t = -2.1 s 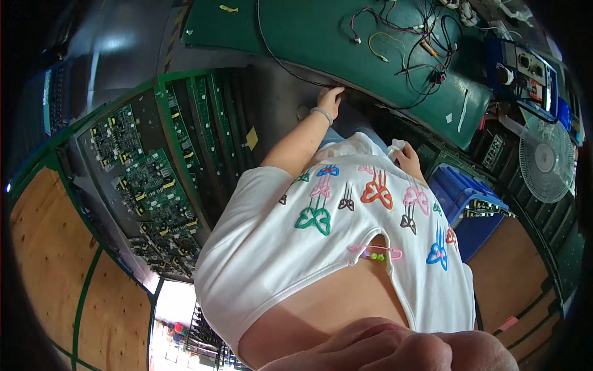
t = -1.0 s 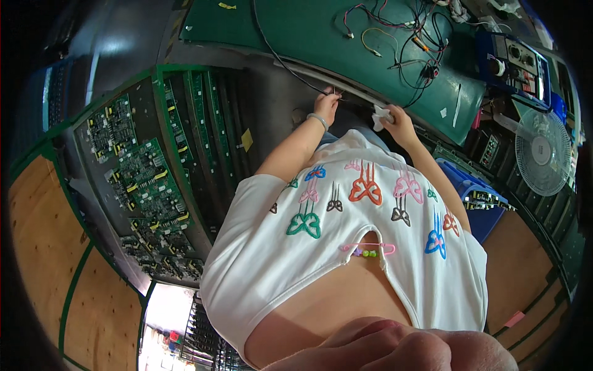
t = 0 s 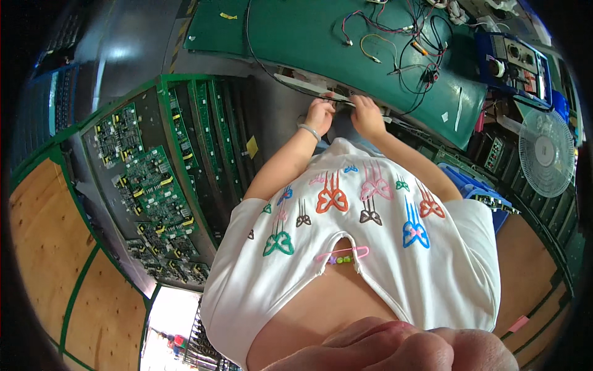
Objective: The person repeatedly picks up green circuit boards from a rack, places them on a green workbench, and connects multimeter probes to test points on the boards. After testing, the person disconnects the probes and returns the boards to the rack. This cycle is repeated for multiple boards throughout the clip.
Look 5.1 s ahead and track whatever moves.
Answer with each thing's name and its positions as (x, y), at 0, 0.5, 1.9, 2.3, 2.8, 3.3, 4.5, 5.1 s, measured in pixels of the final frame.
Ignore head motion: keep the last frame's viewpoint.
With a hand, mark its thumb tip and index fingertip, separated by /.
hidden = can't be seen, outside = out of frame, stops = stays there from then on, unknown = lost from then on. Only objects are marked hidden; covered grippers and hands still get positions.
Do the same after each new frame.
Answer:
green circuit board: (156, 188) (156, 188) (163, 190) (124, 197) (261, 19) (327, 35) (333, 26) (333, 26)
red and blue wire with connector: (345, 27) (345, 27) (345, 27) (345, 27) (345, 27) (375, 22) (362, 5) (355, 9)
left hand: (332, 108)/(333, 96) (321, 95)/(324, 93) (151, 189)/(140, 187) (114, 219)/(99, 223) (229, 15)/(212, 14) (309, 21)/(305, 20) outside outside
right hand: (356, 111)/(352, 99) (373, 103)/(370, 101) (255, 71)/(251, 71) (327, 57)/(324, 53) (352, 45)/(347, 29) (383, 38)/(375, 22) (358, 5)/(357, 4) (359, 8)/(360, 6)

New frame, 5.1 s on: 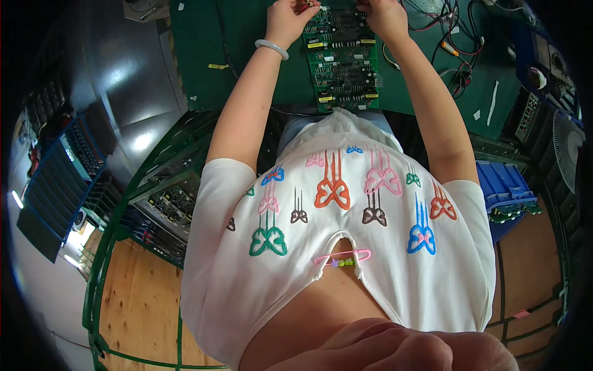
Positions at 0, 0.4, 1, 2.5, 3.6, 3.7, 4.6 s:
test probe with yellow lead: (430, 72) (430, 72) (430, 72) (430, 72) (430, 72) (428, 73) (447, 132)
red wire with white connector: (302, 5) (307, 6) (314, 8) (304, 8) outside stops
left hand: (318, 6)/(313, 5) (318, 3)/(313, 2) (319, 7)/(313, 7) (301, 8)/(296, 5) (380, 46)/(377, 29) (379, 45)/(377, 29) (408, 74)/(412, 71)
right hand: (368, 6)/(369, 4) (364, 9)/(365, 5) (366, 5)/(364, 3) (364, 5)/(363, 3) (426, 63)/(433, 71) (419, 63)/(428, 71) (434, 126)/(438, 122)

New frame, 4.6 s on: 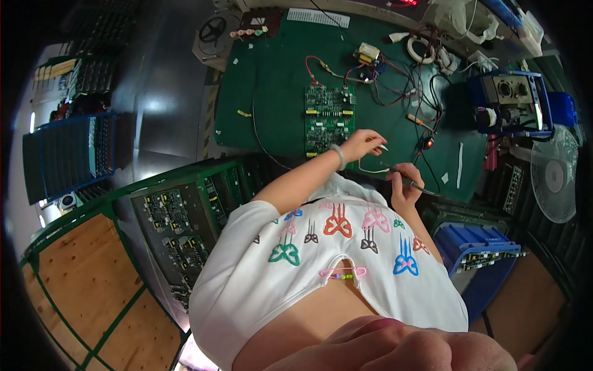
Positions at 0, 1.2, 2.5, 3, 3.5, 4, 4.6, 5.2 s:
test probe with yellow lead: (408, 181) (340, 142) (349, 138) (344, 137) (344, 140) (356, 138) (361, 141) (362, 142)
left hand: (380, 142)/(384, 141) (313, 130)/(312, 127) (319, 130)/(315, 129) (317, 132)/(314, 132) (318, 135)/(316, 134) (324, 132)/(321, 133) (333, 132)/(330, 132) (335, 134)/(332, 134)
right hand: (393, 171)/(395, 166) (327, 135)/(329, 130) (335, 133)/(339, 129) (334, 133)/(334, 127) (334, 135)/(334, 129) (346, 133)/(345, 126) (350, 133)/(350, 130) (351, 134)/(350, 132)

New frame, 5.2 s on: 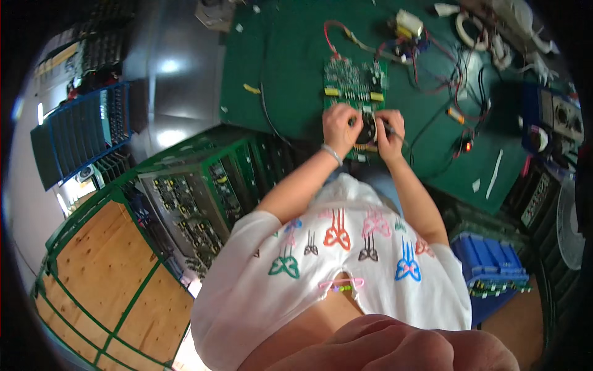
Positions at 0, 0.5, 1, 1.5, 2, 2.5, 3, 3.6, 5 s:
test probe with yellow lead: (390, 129) (401, 128) (399, 127) (395, 126) (394, 126) (432, 125) stops
red wire with white connector: (327, 34) (327, 34) (327, 34) (327, 34) (327, 34) (327, 34) (327, 34) (327, 34) (327, 87)
red and blue wire with connector: (379, 50) (379, 50) (379, 50) (379, 50) (379, 50) (379, 50) (379, 50) (379, 50) (389, 101)
left hand: (360, 117)/(356, 117) (363, 116)/(359, 117) (367, 119)/(362, 119) (366, 116)/(361, 116) (364, 116)/(359, 119) (402, 127)/(397, 122) (410, 157)/(407, 153) (397, 155)/(394, 146) (343, 110)/(341, 105)
right hand: (378, 120)/(378, 117) (389, 115)/(388, 111) (386, 118)/(386, 114) (382, 118)/(383, 113) (381, 119)/(382, 116) (424, 126)/(418, 123) (463, 136)/(465, 131) (462, 135)/(469, 129) (382, 117)/(383, 112)

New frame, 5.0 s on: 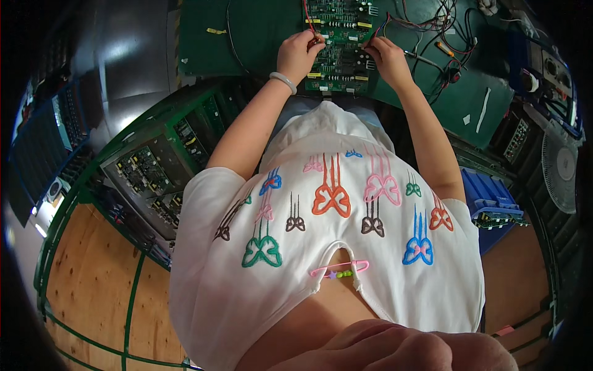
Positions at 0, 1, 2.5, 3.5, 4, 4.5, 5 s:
test probe with yellow lead: (422, 58) (422, 58) (422, 58) (422, 58) (405, 52) (420, 88) (347, 113)
left hand: (323, 44)/(320, 38) (326, 42)/(323, 40) (307, 40)/(303, 38) (351, 58)/(348, 52) (380, 35)/(379, 45) (375, 68)/(372, 71) (306, 93)/(303, 89)
right hand: (367, 48)/(368, 43) (382, 62)/(387, 55) (394, 79)/(395, 74) (450, 68)/(455, 70) (413, 46)/(404, 54) (426, 81)/(412, 77) (333, 107)/(339, 100)

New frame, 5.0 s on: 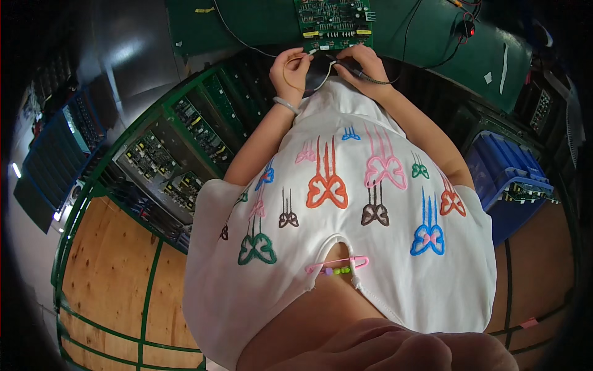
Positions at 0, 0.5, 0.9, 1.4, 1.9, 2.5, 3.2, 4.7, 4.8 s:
test probe with yellow lead: (354, 71) (353, 71) (353, 70) (351, 67) (360, 71) (355, 68) (353, 69) (376, 67) (375, 69)
left hand: (309, 57)/(305, 54) (314, 58)/(313, 55) (317, 58)/(316, 56) (321, 57)/(318, 56) (323, 56)/(322, 51) (322, 52)/(315, 51) (322, 50)/(316, 51) (344, 51)/(341, 50) (343, 51)/(340, 49)
right hand: (338, 67)/(343, 58) (338, 64)/(340, 54) (338, 63)/(341, 54) (338, 63)/(342, 54) (347, 65)/(348, 55) (342, 63)/(344, 54) (340, 64)/(342, 55) (364, 62)/(365, 56) (362, 63)/(364, 55)

